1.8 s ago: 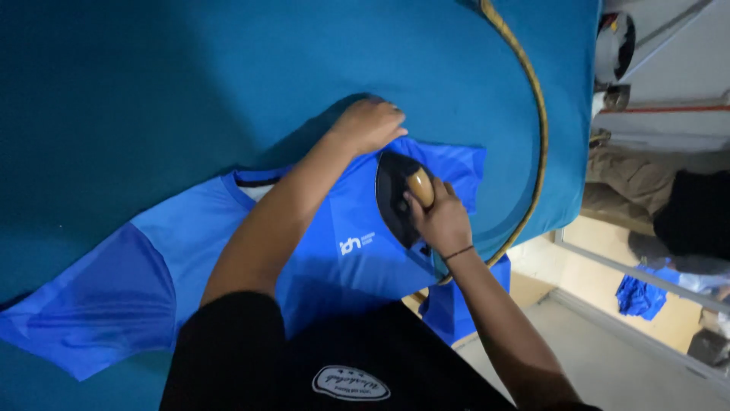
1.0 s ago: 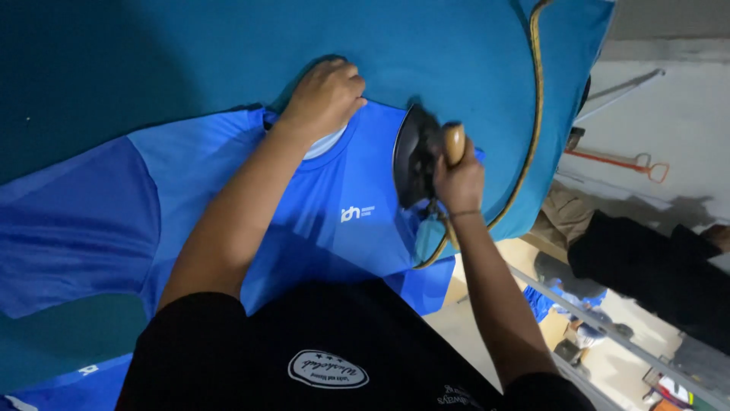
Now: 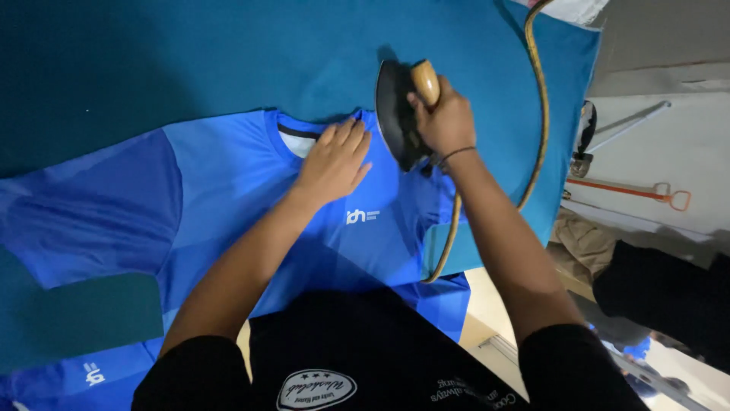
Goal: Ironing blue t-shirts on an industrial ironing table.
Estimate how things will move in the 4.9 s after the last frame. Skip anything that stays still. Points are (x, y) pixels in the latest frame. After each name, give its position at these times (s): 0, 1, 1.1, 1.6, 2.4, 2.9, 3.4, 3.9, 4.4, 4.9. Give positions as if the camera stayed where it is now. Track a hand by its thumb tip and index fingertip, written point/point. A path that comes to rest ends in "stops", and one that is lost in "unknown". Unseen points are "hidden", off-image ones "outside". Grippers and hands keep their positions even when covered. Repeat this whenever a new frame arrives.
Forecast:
black steam iron with wooden handle: (406, 114) (381, 170) (382, 156) (389, 126) (404, 52) (386, 164) (388, 141) (364, 122) (378, 88) (380, 96)
blue t-shirt with white logo: (299, 234) (299, 234) (299, 234) (299, 234) (299, 234) (299, 234) (327, 225) stops
left hand: (369, 167)/(365, 132) (347, 151)/(352, 115) (329, 154)/(328, 116) (298, 105)/(278, 69) (348, 155)/(350, 113) (348, 144)/(349, 111) (316, 105)/(304, 104) (300, 98)/(293, 99) (300, 109)/(287, 93) (320, 150)/(295, 105)
right hand: (411, 96)/(428, 84) (384, 158)/(403, 134) (387, 139)/(407, 119) (393, 111)/(415, 104) (410, 25)/(432, 23) (388, 154)/(405, 130) (397, 128)/(415, 120) (365, 126)/(381, 103) (378, 77)/(394, 51) (380, 91)/(386, 44)

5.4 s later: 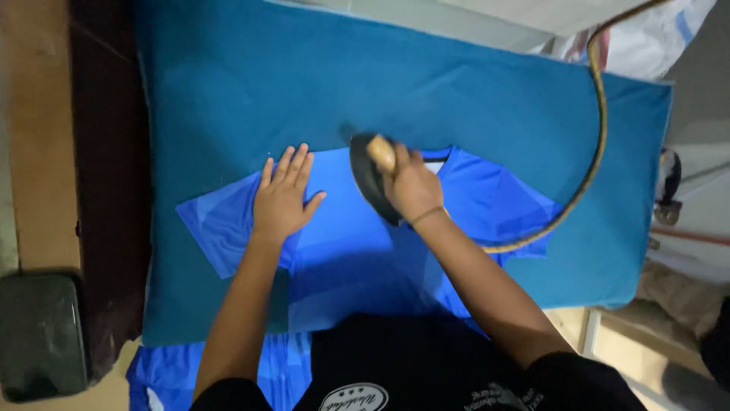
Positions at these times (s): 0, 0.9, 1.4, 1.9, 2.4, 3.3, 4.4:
black steam iron with wooden handle: (379, 177) (390, 200) (391, 155) (492, 203) (518, 191) (628, 244) (636, 258)
blue t-shirt with white logo: (388, 257) (388, 257) (388, 257) (388, 257) (388, 257) (388, 257) (395, 209)
left hand: (324, 194)/(309, 153) (311, 187)/(299, 151) (299, 181)/(285, 146) (388, 194)/(375, 156) (388, 197)/(375, 158) (337, 272)/(303, 257) (287, 297)/(285, 298)
right hand: (382, 175)/(391, 146) (365, 185)/(381, 165) (350, 114)/(370, 95) (454, 178)/(473, 149) (450, 170)/(460, 150) (536, 192)/(551, 176) (488, 272)/(484, 271)

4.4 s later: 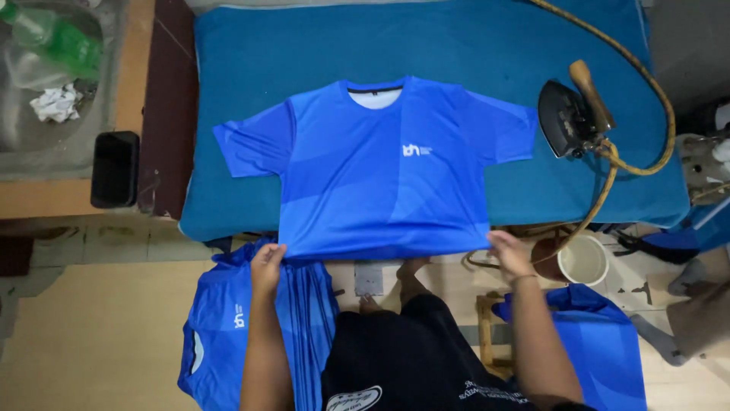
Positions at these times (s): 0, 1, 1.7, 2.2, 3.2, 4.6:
black steam iron with wooden handle: (571, 115) (571, 115) (571, 115) (524, 141) (360, 200) (482, 192)
blue t-shirt with white logo: (381, 171) (391, 167) (400, 160) stops
left hand: (283, 247)/(283, 249) (238, 115)/(223, 109) (365, 238)/(339, 204) (442, 282)/(440, 242) (335, 212)/(323, 186) (317, 206)/(313, 185)
right hand: (488, 235)/(485, 235) (540, 78)/(540, 87) (478, 196)/(501, 156) (565, 138)/(587, 114) (384, 215)/(387, 197) (481, 193)/(492, 181)

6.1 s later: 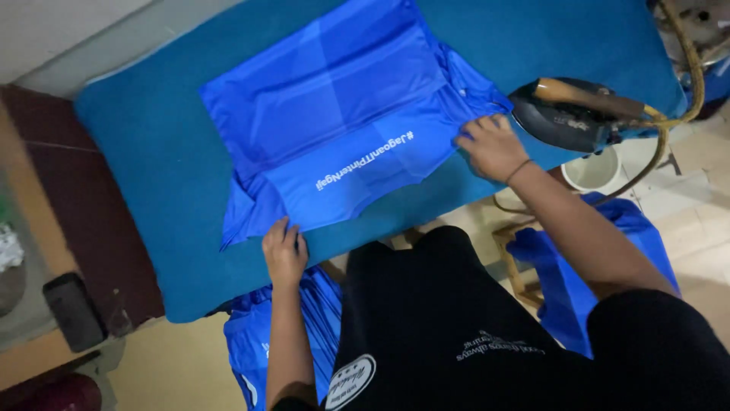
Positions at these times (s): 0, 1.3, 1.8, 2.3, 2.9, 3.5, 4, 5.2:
blue t-shirt with white logo: (348, 131) (540, 260) (696, 183) (661, 180) (633, 297) stops
blue t-shirt with white logo: (268, 342) (268, 342) (268, 342) (268, 342) (268, 342) (308, 298) (266, 379) (427, 243)
left hand: (298, 235)/(293, 223) (402, 217)/(398, 221) (535, 140)/(528, 141) (552, 175)/(547, 151) unknown
right hand: (472, 154)/(458, 142) (598, 319)/(598, 313) (702, 248)/(705, 250) (611, 239)/(635, 236) (547, 269)/(551, 266) (588, 339)/(583, 338) (515, 297)/(506, 289) (404, 260)/(402, 252)

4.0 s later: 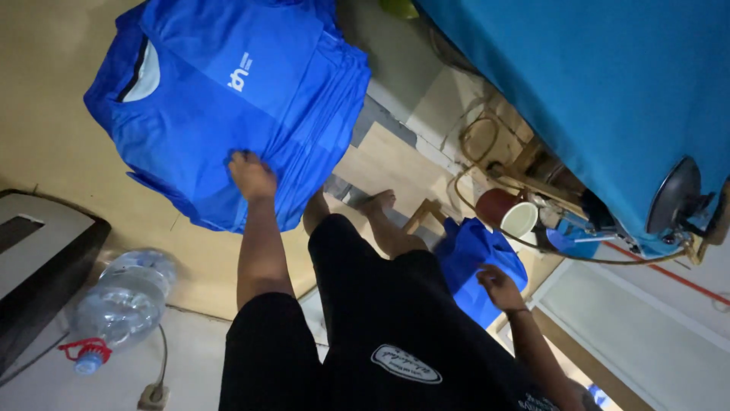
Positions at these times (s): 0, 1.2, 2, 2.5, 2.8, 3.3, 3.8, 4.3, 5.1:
blue t-shirt with white logo: (234, 114) (435, 164) (533, 25) (502, 146) (487, 171) (455, 204) (436, 205) (581, 114) (564, 79)
right hand: (483, 276)/(480, 266) (489, 174)/(494, 168) (659, 199)/(661, 187) (622, 186)/(652, 170) (619, 199)/(648, 189) (550, 273)/(564, 264) (514, 260)/(513, 247) outside outside

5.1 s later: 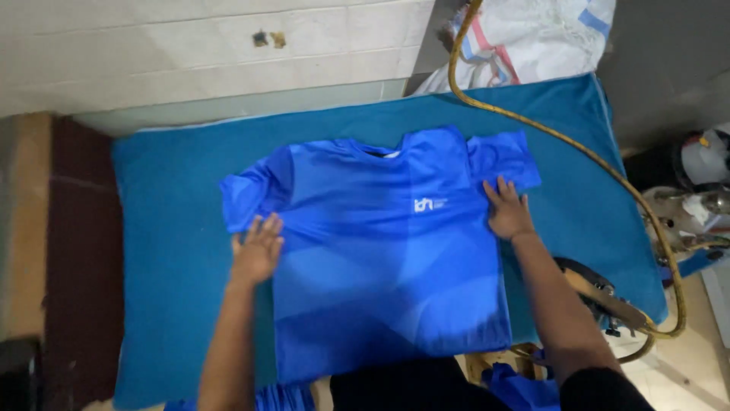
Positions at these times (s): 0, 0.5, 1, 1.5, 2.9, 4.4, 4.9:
black steam iron with wooden handle: (590, 291) (590, 291) (590, 291) (590, 291) (579, 341) (512, 284) (520, 359)
blue t-shirt with white logo: (388, 251) (374, 250) (388, 260) (397, 279) (417, 263) (417, 263) (381, 260)
left hand: (282, 243)/(279, 222) (263, 222)/(240, 197) (259, 383)/(247, 392) (432, 269)/(429, 243) (487, 228)/(492, 205) (377, 359)/(359, 350) (303, 392)/(301, 391)
right hand: (491, 211)/(485, 183) (481, 160)/(489, 137) (517, 375)/(525, 373) (500, 375)/(508, 376) (542, 378)/(560, 349) (503, 306)/(502, 280) (526, 384)/(513, 349)

